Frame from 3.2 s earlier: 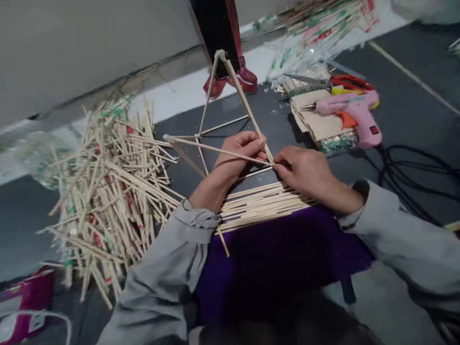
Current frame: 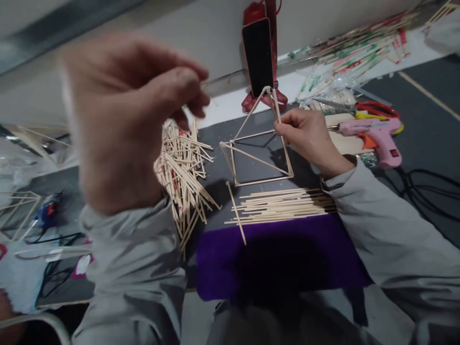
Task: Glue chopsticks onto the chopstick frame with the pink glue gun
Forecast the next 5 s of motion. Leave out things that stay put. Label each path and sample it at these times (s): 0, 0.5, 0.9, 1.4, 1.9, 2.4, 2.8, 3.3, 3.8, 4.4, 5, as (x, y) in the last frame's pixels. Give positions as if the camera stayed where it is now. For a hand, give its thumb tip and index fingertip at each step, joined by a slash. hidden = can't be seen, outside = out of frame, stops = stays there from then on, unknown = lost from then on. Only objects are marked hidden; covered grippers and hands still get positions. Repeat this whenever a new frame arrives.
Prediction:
left hand: (206, 86)/(213, 71) (263, 92)/(273, 78) (269, 96)/(276, 88) (268, 94)/(275, 85) (272, 100)/(282, 87) (269, 102)/(280, 88) (271, 99)/(280, 89) (271, 99)/(281, 84) (274, 97)/(279, 89) (273, 91)/(278, 92) (274, 91)/(278, 91)

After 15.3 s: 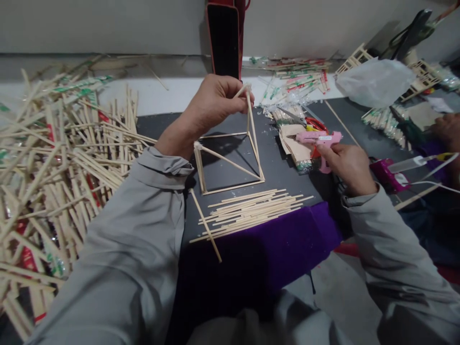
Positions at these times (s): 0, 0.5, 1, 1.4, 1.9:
right hand: (318, 147)/(331, 164) (318, 156)/(334, 162) (252, 125)/(257, 128) (249, 116)/(253, 122) (248, 117)/(252, 124)

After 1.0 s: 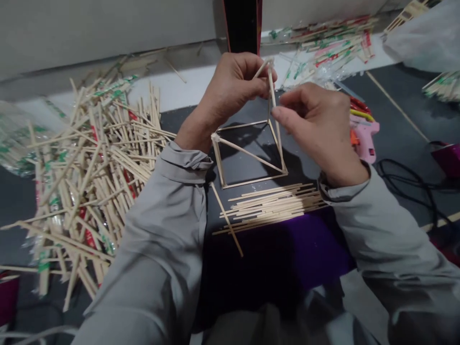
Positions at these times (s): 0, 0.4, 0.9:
right hand: (274, 108)/(280, 111) (271, 98)/(275, 105) (269, 99)/(274, 107)

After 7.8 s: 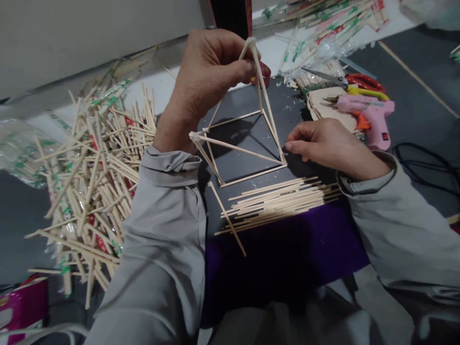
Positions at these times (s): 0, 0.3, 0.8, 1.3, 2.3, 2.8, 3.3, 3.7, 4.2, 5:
single wooden chopstick: (228, 218) (228, 218) (228, 218) (228, 218) (233, 214) (253, 204) (254, 205) (252, 208) (250, 217) (256, 221)
left hand: (249, 77)/(272, 62) (244, 76)/(267, 64) (246, 81)/(255, 48) (191, 77)/(209, 52) (210, 189)/(219, 180) (210, 201)/(211, 196) (223, 214)/(223, 213) (220, 208)/(220, 216) (230, 216)/(220, 229) (235, 244)/(227, 240)
right hand: (288, 145)/(289, 149) (284, 150)/(283, 153) (289, 156)/(283, 157) (290, 157)/(284, 155) (276, 169)/(273, 169) (267, 202)/(266, 199) (268, 202)/(271, 196) (265, 211)/(285, 206) (264, 224)/(281, 215) (269, 219)/(284, 215)

